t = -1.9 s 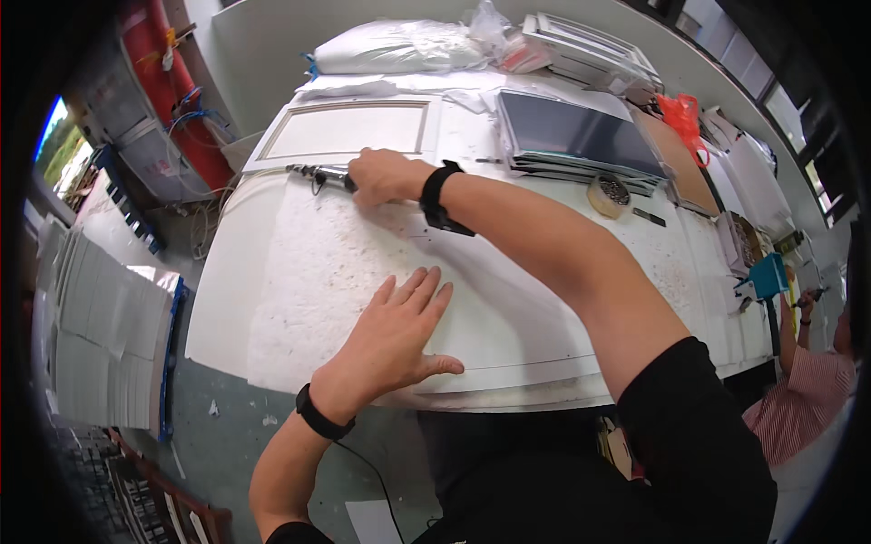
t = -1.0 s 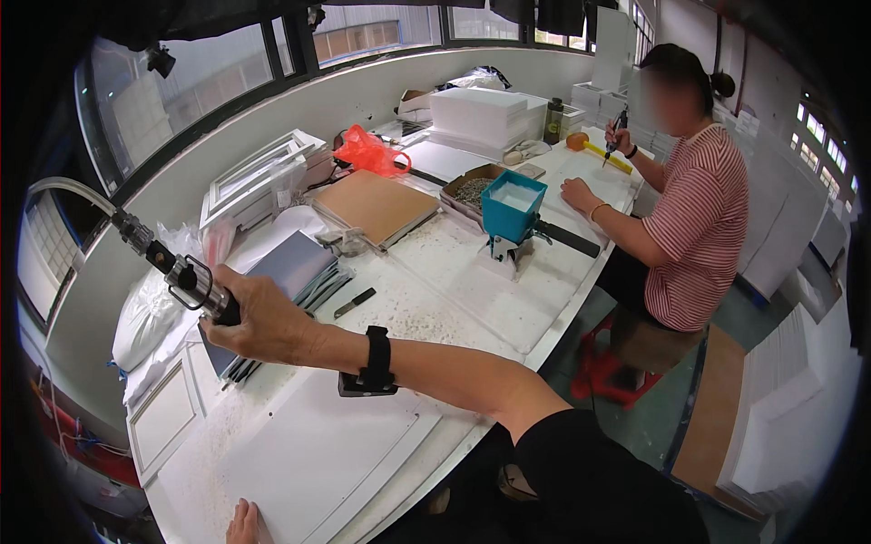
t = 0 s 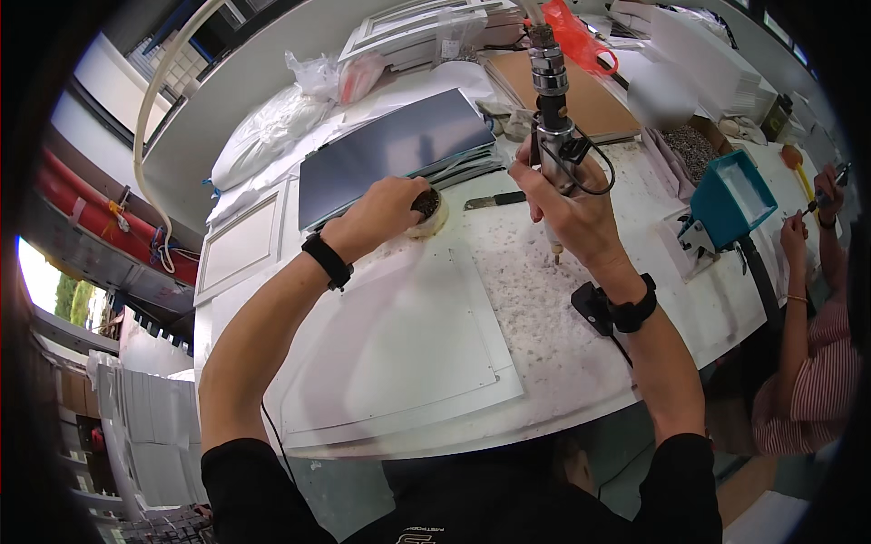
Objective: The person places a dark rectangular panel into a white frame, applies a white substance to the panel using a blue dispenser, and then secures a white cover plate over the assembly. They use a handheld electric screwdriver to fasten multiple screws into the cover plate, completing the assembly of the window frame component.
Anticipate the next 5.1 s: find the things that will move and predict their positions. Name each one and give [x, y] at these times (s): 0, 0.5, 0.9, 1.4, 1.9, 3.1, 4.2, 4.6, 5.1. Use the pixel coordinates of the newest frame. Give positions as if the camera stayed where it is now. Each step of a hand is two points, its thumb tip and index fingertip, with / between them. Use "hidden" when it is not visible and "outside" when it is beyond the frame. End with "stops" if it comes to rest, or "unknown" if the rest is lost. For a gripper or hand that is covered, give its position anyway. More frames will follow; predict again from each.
metal pneumatic screwdriver: [554, 143] [515, 159] [546, 149] [552, 180] [391, 330] [275, 402] [202, 426] [195, 418] [194, 421]
small metal screw: hidden hidden hidden hidden [421, 403] [413, 402] [339, 399] [345, 401] [283, 439]
left hand: [412, 214]/[418, 196] [400, 207]/[400, 201] [391, 300]/[387, 293] [362, 333]/[360, 330] [384, 420]/[382, 409] [355, 435]/[350, 418] [297, 431]/[286, 418] [300, 436]/[287, 422] [306, 440]/[280, 424]
right hand: [512, 171]/[515, 163] [494, 178]/[508, 146] [508, 168]/[511, 161] [506, 162]/[502, 164] [365, 270]/[337, 262] [239, 365]/[229, 358] [179, 416]/[189, 418] [185, 417]/[196, 417] [187, 427]/[200, 425]

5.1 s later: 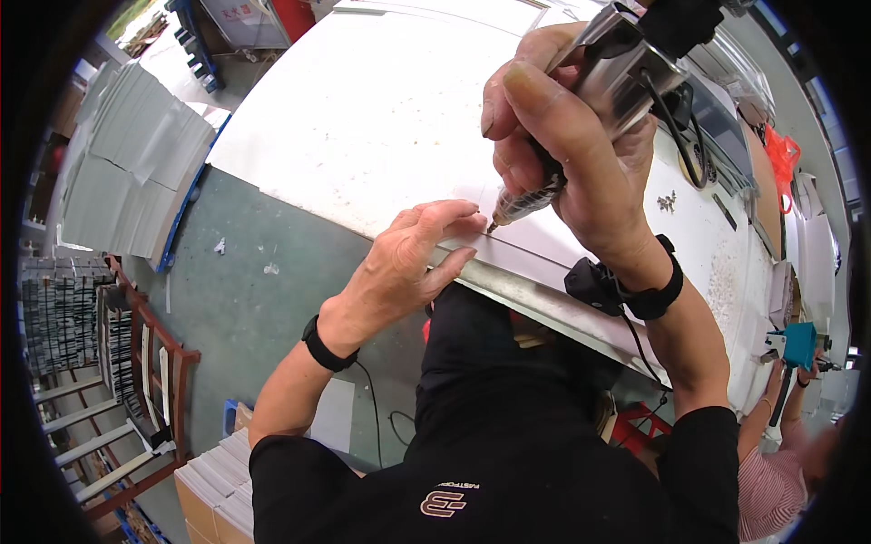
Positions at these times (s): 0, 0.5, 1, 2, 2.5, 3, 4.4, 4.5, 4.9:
metal pneumatic screwdriver: [599, 95] [575, 94] [779, 168] [770, 220] [764, 124] [711, 57] [632, 24] [616, 8] [595, 15]
small metal screw: hidden hidden hidden hidden [574, 155] [544, 140] [529, 115] [529, 100] [525, 105]
left hand: [465, 250]/[472, 207] [463, 251]/[471, 217] [518, 219]/[526, 202] [635, 197]/[641, 191] [574, 147]/[565, 142] [539, 137]/[529, 126] [519, 118]/[521, 102] [514, 108]/[522, 91] [509, 110]/[518, 94]
right hand: [518, 71]/[515, 100] [473, 117]/[481, 124] [796, 128]/[776, 111] [792, 191]/[779, 170] [796, 92]/[771, 82] [736, 16]/[704, 8] outside outside outside

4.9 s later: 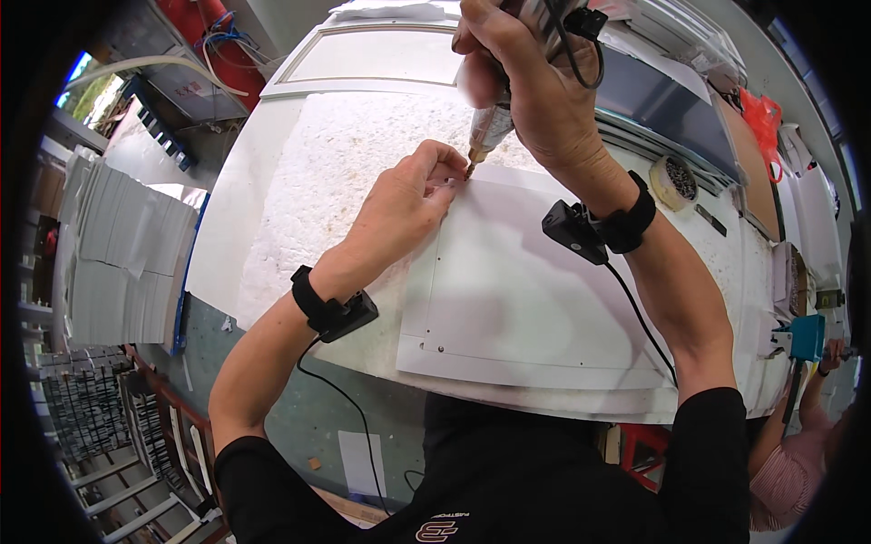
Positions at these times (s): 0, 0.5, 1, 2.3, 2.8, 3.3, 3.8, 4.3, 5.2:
metal pneumatic screwdriver: [506, 75] [496, 77] [487, 53] [778, 285] [801, 285] [811, 276] [809, 269] [800, 237] [768, 197]
small metal screw: hidden hidden hidden hidden hidden [644, 251] [646, 254] [643, 234] [669, 236]
left hand: [449, 192]/[456, 168] [452, 234]/[452, 183] [452, 235]/[450, 183] [665, 177]/[664, 170] [679, 170]/[674, 163] [689, 263]/[680, 258] [688, 265]/[679, 262] [675, 251]/[671, 245] [653, 254]/[662, 238]
right hand: [470, 4]/[471, 27] [443, 18]/[453, 44] [424, 47]/[429, 66] [793, 257]/[785, 251] [801, 261]/[790, 256] [829, 251]/[811, 246] [829, 247]/[813, 239] [814, 204]/[801, 206] [764, 161]/[758, 176]

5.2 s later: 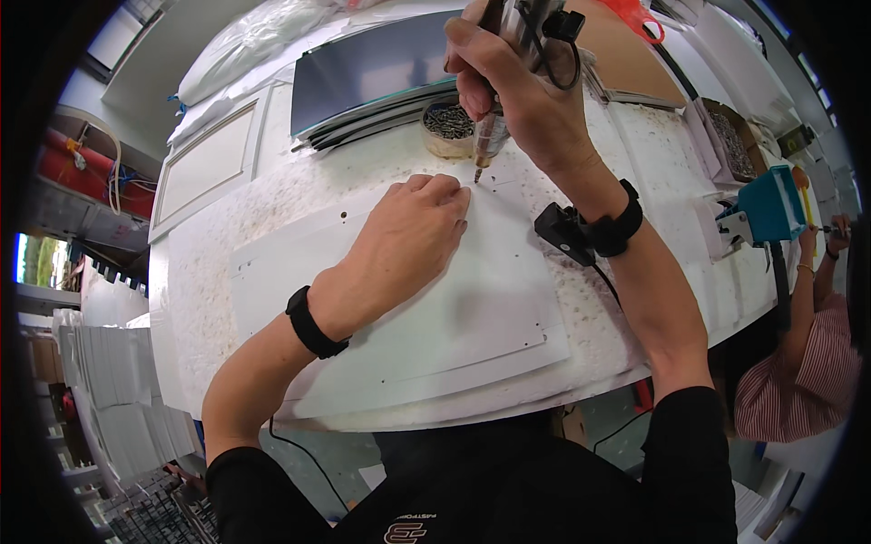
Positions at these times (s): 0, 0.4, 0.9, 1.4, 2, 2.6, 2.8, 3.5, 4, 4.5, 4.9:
metal pneumatic screwdriver: [510, 61] [464, 67] [618, 119] [646, 179] [659, 233] [619, 244] [609, 251] [657, 326] [654, 333] [659, 354] [594, 399]
small metal screw: hidden hidden hidden hidden [433, 273] [450, 321] [451, 322] [525, 334] [526, 335] hidden hidden
left hand: [454, 224]/[463, 197] [445, 230]/[463, 199] [406, 235]/[415, 221] [406, 231]/[395, 226] [426, 287]/[419, 278] [441, 329]/[434, 316] [440, 329]/[431, 317] [508, 349]/[514, 330] [502, 350]/[516, 334] [519, 318]/[551, 323] [494, 338]/[519, 341]
right hand: [452, 26]/[466, 51] [397, 85]/[421, 91] [585, 59]/[555, 80] [645, 124]/[618, 119] [707, 163]/[650, 136] [699, 166]/[617, 121] [687, 168]/[599, 135] [609, 315]/[585, 297] [584, 340]/[583, 317] [546, 393]/[559, 337] [473, 422]/[491, 378]

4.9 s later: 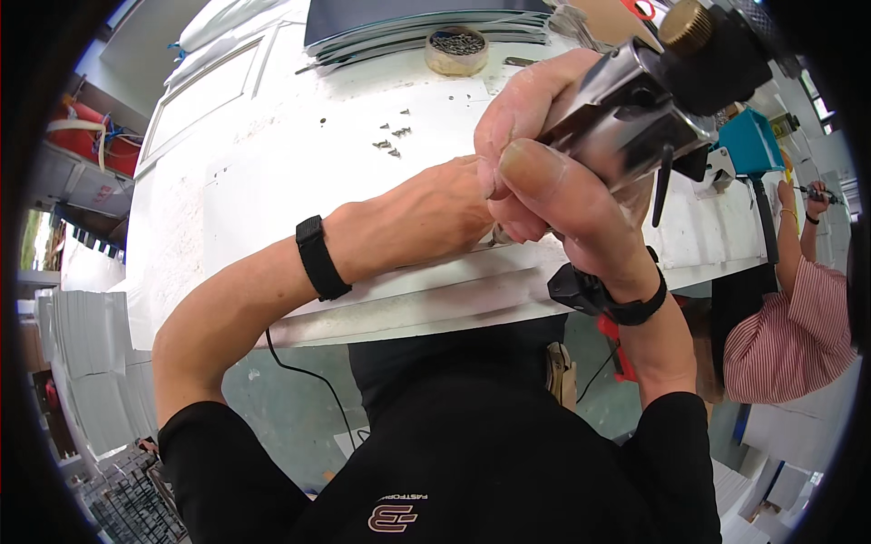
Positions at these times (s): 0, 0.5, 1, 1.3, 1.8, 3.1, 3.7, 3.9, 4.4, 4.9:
metal pneumatic screwdriver: [626, 122] [442, 112] [447, 121] [412, 73] [538, 67] [556, 82] [512, 50] [501, 57] [513, 74] [569, 66]
small metal screw: hidden hidden hidden hidden hidden [416, 229] [440, 230] stops
left hand: [492, 223]/[518, 226] [390, 264]/[407, 234] [390, 296]/[413, 245] [375, 279]/[386, 241] [314, 189]/[323, 179] [410, 234]/[404, 224] [427, 238]/[430, 219] [424, 240]/[428, 219] [393, 211]/[392, 198] [344, 128]/[344, 123]
right hand: [507, 159]/[517, 139] [316, 186]/[342, 160] [320, 215]/[372, 165] [343, 138]/[348, 99] [538, 12]/[497, 9] [607, 24]/outside [438, 79]/[431, 59] [397, 109]/[412, 84] [411, 144]/[413, 101] [545, 28]/[515, 25]

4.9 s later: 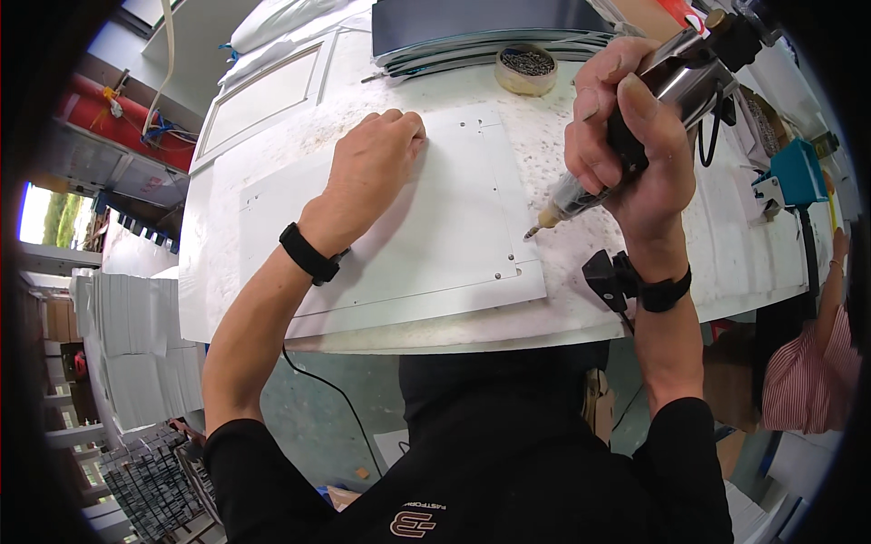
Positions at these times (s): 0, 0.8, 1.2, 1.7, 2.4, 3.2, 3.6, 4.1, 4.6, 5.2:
metal pneumatic screwdriver: [651, 116] [661, 127] [663, 128] [654, 130] [649, 128] [548, 62] [525, 61] [565, 49] [578, 43] [590, 47]
small metal screw: hidden [499, 231] [494, 235] [490, 241] [492, 235] [496, 193] [492, 185] stops
left hand: [414, 142]/[413, 137] [490, 238]/[488, 232] [486, 237]/[483, 230] [486, 244]/[481, 222] [490, 237]/[478, 212] [481, 197]/[482, 182] [471, 201]/[475, 181] [394, 172]/[394, 161] [407, 172]/[403, 168] [423, 183]/[414, 176]
right hand: [632, 77]/[600, 66] [698, 75]/[659, 47] [699, 79]/[659, 54] [685, 77]/[642, 54] [687, 77]/[644, 52] [466, 43]/[467, 51] [451, 68]/[468, 80] [473, 31]/[482, 41] outside/[544, 30] outside/[558, 15]

